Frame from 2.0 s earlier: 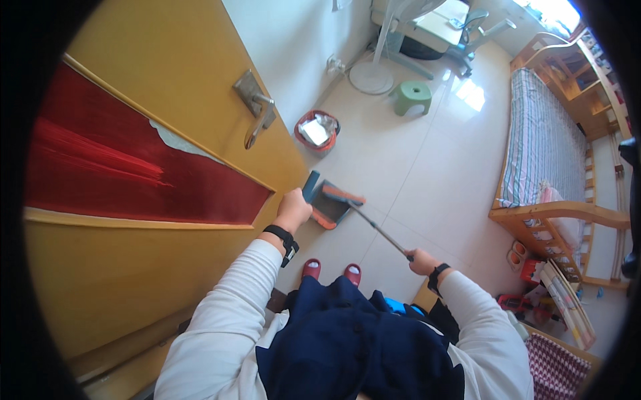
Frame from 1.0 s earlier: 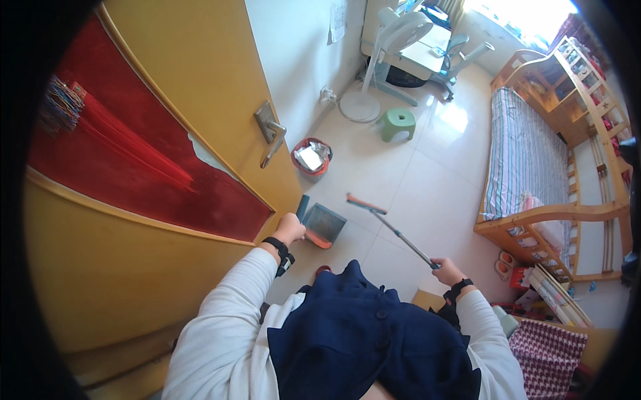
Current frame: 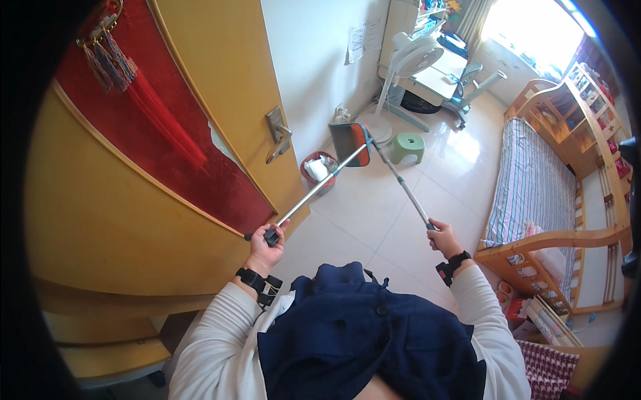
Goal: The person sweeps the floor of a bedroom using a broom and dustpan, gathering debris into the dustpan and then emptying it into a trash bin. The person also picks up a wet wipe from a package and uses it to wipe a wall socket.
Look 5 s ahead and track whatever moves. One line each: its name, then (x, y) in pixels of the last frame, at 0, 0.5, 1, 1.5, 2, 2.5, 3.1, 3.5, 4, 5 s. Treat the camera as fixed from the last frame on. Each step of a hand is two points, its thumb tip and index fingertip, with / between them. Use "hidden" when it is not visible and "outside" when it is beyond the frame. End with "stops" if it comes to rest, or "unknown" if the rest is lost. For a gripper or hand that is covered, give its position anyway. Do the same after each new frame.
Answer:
broom with orange bristles: (400, 180) (389, 173) (376, 174) (427, 182) (437, 212) (428, 219) (406, 160) (399, 124) (412, 93) (374, 101)
blue and orange long-handled dustpan: (350, 145) (330, 151) (333, 146) (357, 192) (363, 239) (363, 242) (348, 213) (344, 209) stops
left hand: (268, 224)/(274, 223) (268, 233)/(273, 231) (276, 222)/(283, 216) (320, 208)/(321, 208) (376, 211)/(370, 217) (370, 217)/(365, 215) (344, 189)/(339, 187) (336, 185)/(326, 179) (374, 139)/(359, 124) (364, 93)/(357, 92)
right hand: (428, 233)/(428, 219) (408, 227)/(410, 213) (404, 241)/(405, 226) (440, 234)/(443, 217) (453, 238)/(454, 236) (468, 201)/(469, 203) (436, 130)/(440, 128) (402, 99)/(409, 96) (394, 58)/(398, 50) (390, 95)/(383, 92)

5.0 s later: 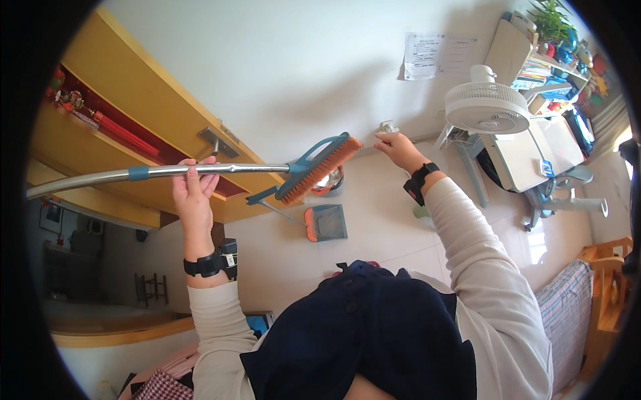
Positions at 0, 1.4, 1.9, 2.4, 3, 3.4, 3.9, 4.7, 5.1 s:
broom with orange bristles: (235, 168) (194, 188) (191, 177) (193, 179) (189, 181) (186, 177) (191, 168) (175, 172) (184, 174)
left hand: (190, 167)/(195, 161) (151, 204)/(154, 197) (143, 199)/(145, 192) (143, 205)/(144, 198) (138, 211)/(140, 205) (136, 213)/(138, 206) (142, 199)/(144, 193) (127, 213)/(129, 206) (133, 208)/(135, 201)
right hand: (377, 146)/(378, 136) (322, 116)/(324, 118) (311, 116)/(310, 111) (301, 113)/(304, 115) (279, 119)/(280, 122) (305, 120)/(307, 123) (277, 137)/(282, 142) (339, 127)/(340, 129) (282, 95)/(286, 100)

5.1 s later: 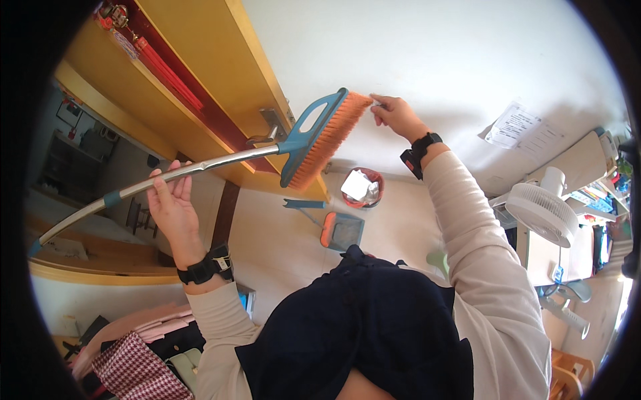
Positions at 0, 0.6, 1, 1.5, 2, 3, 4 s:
broom with orange bristles: (230, 158) (224, 154) (235, 148) (242, 138) (259, 148) (241, 199) (351, 153)
left hand: (155, 180)/(160, 169) (150, 189)/(155, 178) (161, 179)/(167, 167) (169, 172)/(172, 161) (190, 180)/(193, 170) (177, 243)/(176, 231) (370, 184)/(370, 179)
right hand: (373, 109)/(373, 116) (366, 153)/(361, 153) (334, 163)/(339, 171) (344, 158)/(344, 163) (352, 170)/(356, 175) (371, 168)/(373, 160) (349, 157)/(343, 142)

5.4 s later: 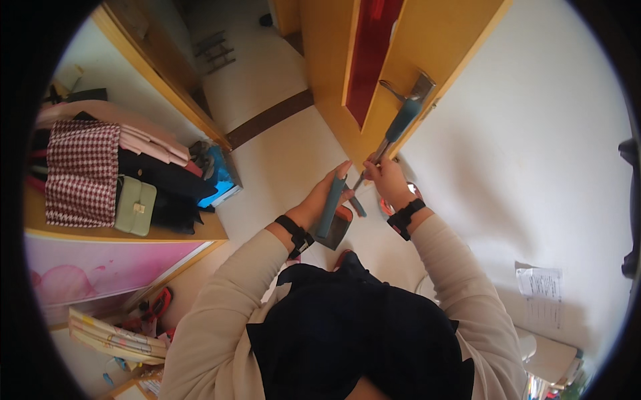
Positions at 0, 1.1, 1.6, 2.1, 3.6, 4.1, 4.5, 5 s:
broom with orange bristles: (381, 150) (260, 164) (218, 173) (194, 180) hidden hidden hidden hidden
blue and orange long-handled dustpan: (335, 226) (253, 220) (219, 228) (210, 227) hidden hidden hidden hidden
left hand: (352, 188)/(351, 163) (260, 168)/(255, 162) (218, 176)/(210, 173) (208, 184)/(196, 177) (326, 201)/(328, 177) (413, 303)/(431, 286) (425, 295)/(442, 281) (440, 331)/(445, 331)
right hand: (366, 166)/(370, 163) (256, 192)/(252, 169) (222, 192)/(219, 173) (210, 205)/(207, 182) (385, 369)/(389, 365) outside outside outside

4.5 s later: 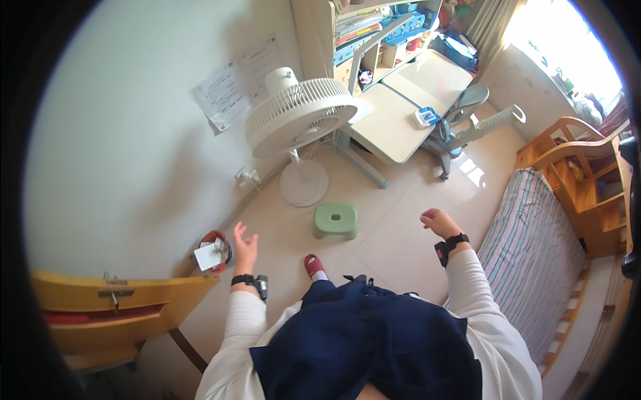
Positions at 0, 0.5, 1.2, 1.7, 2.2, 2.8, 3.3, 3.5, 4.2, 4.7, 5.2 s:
blue and white wet wipe pack: (426, 117) (426, 117) (426, 117) (425, 117) (425, 119) (396, 138) (390, 150) (390, 150) (327, 168) (318, 178) (308, 183)
left hand: (255, 236)/(239, 222) (299, 196)/(301, 188) (374, 148)/(373, 142) (372, 150)/(370, 144) (359, 166)/(355, 162) (355, 184)/(353, 180) (335, 199)/(338, 195) (335, 201)/(339, 197) (319, 181)/(314, 175) (316, 181)/(313, 180) (306, 182)/(305, 183)
right hand: (422, 218)/(422, 218) (415, 149)/(416, 150) (432, 139)/(433, 134) (427, 130)/(423, 121) (419, 136)/(417, 124) (394, 156)/(392, 141) (389, 166)/(399, 158) (390, 164)/(399, 160) (329, 173)/(333, 175) (321, 181)/(326, 177) (311, 188)/(314, 180)

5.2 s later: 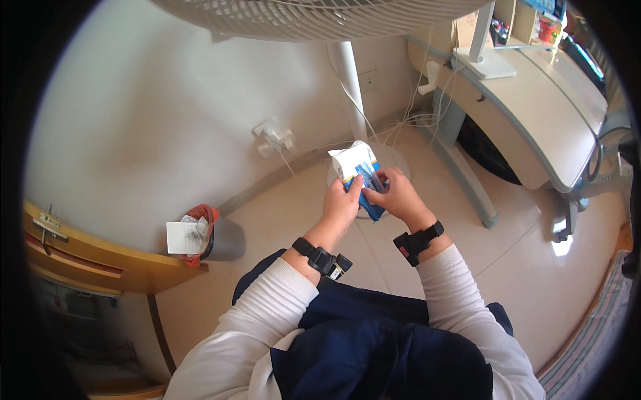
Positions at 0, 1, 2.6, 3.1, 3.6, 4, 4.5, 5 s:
blue and white wet wipe pack: (361, 178) (401, 196) (398, 192) (393, 195) (396, 204) (386, 190) (389, 186) (389, 181)
left hand: (360, 176)/(359, 179) (392, 185)/(393, 194) (377, 177)/(389, 185) (373, 177)/(385, 184) (396, 202)/(400, 189) (385, 186)/(381, 175) (391, 189)/(382, 170) (386, 181)/(382, 165)
right hand: (367, 193)/(379, 179) (393, 215)/(413, 214) (436, 197)/(437, 182) (396, 216)/(397, 202) (405, 200)/(406, 196) (392, 204)/(396, 203) (388, 197)/(397, 198) (392, 189)/(391, 191)

